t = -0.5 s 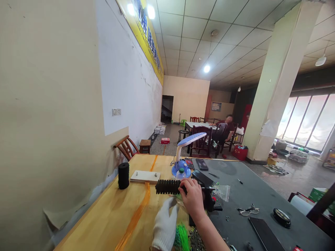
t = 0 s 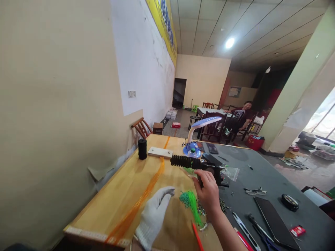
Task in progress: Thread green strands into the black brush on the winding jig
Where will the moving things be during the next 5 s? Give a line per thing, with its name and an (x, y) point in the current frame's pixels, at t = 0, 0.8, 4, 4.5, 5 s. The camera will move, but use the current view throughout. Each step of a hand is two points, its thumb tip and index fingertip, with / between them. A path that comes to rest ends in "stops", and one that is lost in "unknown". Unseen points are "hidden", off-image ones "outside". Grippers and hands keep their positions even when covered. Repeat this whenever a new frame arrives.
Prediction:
short green strand: hidden outside hidden hidden (179, 224)
left hand: (168, 195)/(172, 190) (131, 219)/(137, 216) unknown
right hand: (195, 178)/(192, 174) outside (206, 211)/(204, 213) (206, 215)/(203, 215) (206, 219)/(204, 219)

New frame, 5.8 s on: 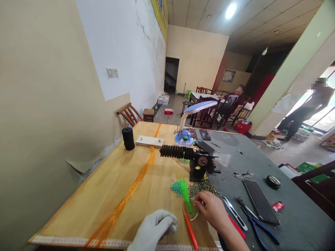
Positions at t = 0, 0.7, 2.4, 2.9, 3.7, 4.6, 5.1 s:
short green strand: (173, 218) (176, 219) (192, 177) (188, 161) (188, 160) (186, 157) (185, 156)
left hand: (173, 217)/(174, 223) (177, 220)/(178, 225) (197, 183)/(196, 187) (193, 163)/(194, 167) (193, 162)/(193, 167) unknown
right hand: (198, 202)/(197, 205) (179, 221)/(178, 226) (196, 173)/(193, 175) (192, 155)/(189, 158) (191, 154)/(190, 158) (189, 152)/(188, 155) (189, 151)/(189, 154)

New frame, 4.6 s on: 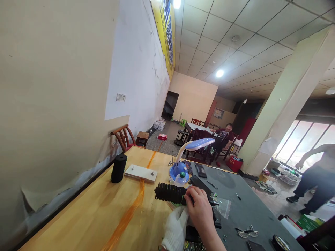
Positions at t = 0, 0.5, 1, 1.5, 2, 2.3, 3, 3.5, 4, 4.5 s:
right hand: (187, 195)/(186, 199) (187, 194)/(188, 197) (187, 194)/(188, 197) (190, 203)/(190, 198) (189, 202)/(189, 199) (189, 203)/(189, 200) outside outside outside outside

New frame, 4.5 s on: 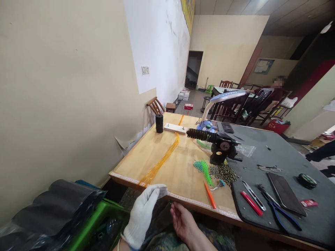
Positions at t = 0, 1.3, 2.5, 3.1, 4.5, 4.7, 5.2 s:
short green strand: hidden (186, 180) (195, 180) (198, 177) (215, 157) (214, 146) (214, 144)
left hand: (158, 189)/(163, 189) (183, 182)/(186, 181) (195, 180)/(197, 184) (197, 177)/(199, 181) (214, 159)/(215, 162) (215, 151)/(216, 154) (213, 147)/(215, 150)
right hand: (174, 201)/(175, 204) (218, 203)/(214, 204) (217, 179)/(216, 182) (209, 179)/(206, 181) (219, 152)/(216, 153) (218, 143)/(215, 144) (217, 139)/(215, 140)

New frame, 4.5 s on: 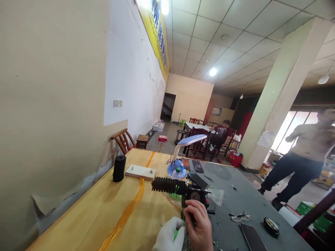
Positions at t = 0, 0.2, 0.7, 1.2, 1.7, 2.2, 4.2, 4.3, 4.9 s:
short green strand: (184, 219) (182, 201) (183, 196) (181, 194) (181, 193) (180, 193) (179, 187) (179, 187) hidden
left hand: (182, 223)/(184, 227) (183, 208)/(185, 211) (182, 201)/(184, 204) (181, 200)/(184, 204) (182, 199)/(185, 203) (183, 198)/(184, 202) (180, 197)/(179, 195) (180, 198)/(179, 195) (168, 226)/(170, 214)
right hand: (188, 212)/(184, 214) (186, 196)/(183, 197) (185, 190)/(183, 191) (185, 189)/(182, 191) (184, 187)/(182, 189) (183, 186)/(182, 189) (183, 186)/(182, 187) (183, 186)/(182, 187) (187, 244)/(182, 242)

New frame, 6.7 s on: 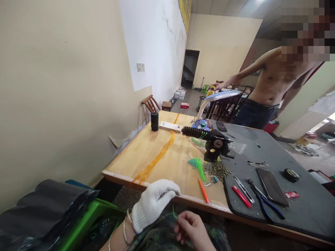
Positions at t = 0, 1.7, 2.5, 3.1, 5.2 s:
short green strand: (174, 213) hidden (197, 181) (196, 181) (214, 150)
right hand: (177, 216)/(177, 223) (210, 174)/(209, 176) (209, 175)/(208, 176) (209, 176)/(207, 177) (218, 147)/(215, 148)

